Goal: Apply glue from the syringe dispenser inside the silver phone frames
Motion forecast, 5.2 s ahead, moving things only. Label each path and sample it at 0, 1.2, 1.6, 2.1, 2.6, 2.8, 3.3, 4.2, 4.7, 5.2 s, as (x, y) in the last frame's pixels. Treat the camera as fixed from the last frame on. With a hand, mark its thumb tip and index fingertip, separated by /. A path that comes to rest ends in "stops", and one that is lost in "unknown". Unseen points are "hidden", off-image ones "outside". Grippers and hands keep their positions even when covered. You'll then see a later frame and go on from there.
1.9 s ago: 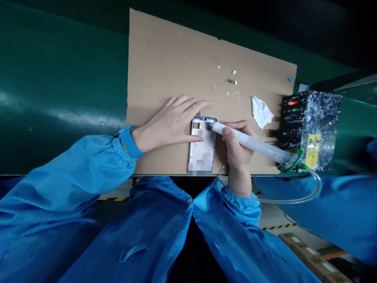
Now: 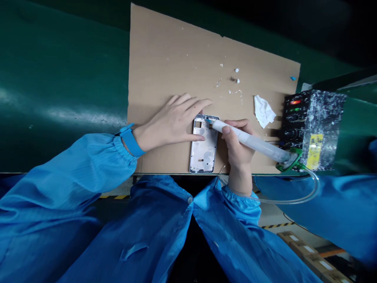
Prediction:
white glue syringe with green clip: (252, 142) (255, 140) (263, 144) (270, 147) (272, 147) (265, 145) (264, 149) (264, 143) (263, 148) (265, 148)
silver phone frame: (204, 144) (205, 148) (211, 103) hidden hidden hidden hidden hidden hidden hidden
left hand: (207, 138)/(214, 104) (205, 138)/(213, 104) (187, 90)/(181, 48) (145, 24)/(138, 6) (167, 58)/(165, 49) (167, 59)/(165, 50) (153, 42)/(155, 37) (129, 60)/(125, 47) outside outside
right hand: (223, 126)/(225, 126) (230, 125)/(229, 125) (244, 123)/(239, 125) (257, 124)/(249, 123) (267, 130)/(271, 124) (261, 130)/(265, 123) (259, 132)/(262, 125) (258, 134)/(262, 125) (256, 133)/(260, 124) (256, 131)/(261, 125)

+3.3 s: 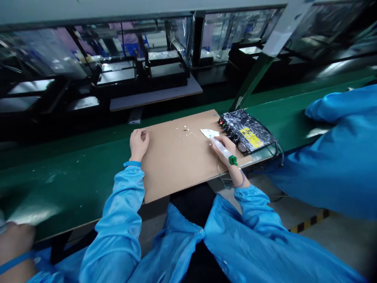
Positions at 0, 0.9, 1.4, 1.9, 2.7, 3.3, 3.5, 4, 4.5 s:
white glue syringe with green clip: (223, 150) (221, 148) (222, 150) (222, 149) (220, 150) (206, 150) stops
silver phone frame: hidden (17, 175) (89, 130) (106, 129) (175, 150) (179, 161) stops
left hand: (146, 134)/(147, 132) (138, 144)/(136, 141) (111, 135)/(101, 133) (106, 136)/(89, 136) (178, 153)/(170, 141) (186, 161)/(181, 147) stops
right hand: (212, 143)/(212, 140) (211, 144)/(212, 140) (210, 144)/(213, 140) (209, 144)/(212, 140) (207, 143)/(212, 139) (190, 150)/(196, 151) (188, 151)/(194, 151) stops

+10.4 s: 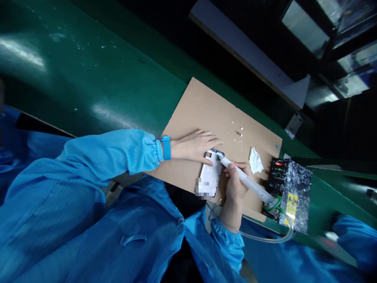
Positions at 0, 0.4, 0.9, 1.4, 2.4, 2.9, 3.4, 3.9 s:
silver phone frame: (210, 174) (210, 174) (210, 174) (210, 174) (210, 173) (209, 168) (196, 66) (196, 66)
left hand: (212, 162)/(223, 146) (212, 163)/(222, 145) (212, 163)/(222, 145) (212, 163)/(222, 145) (213, 162)/(222, 146) (211, 156)/(224, 140) (167, 61)/(165, 51) (189, 88)/(190, 82)

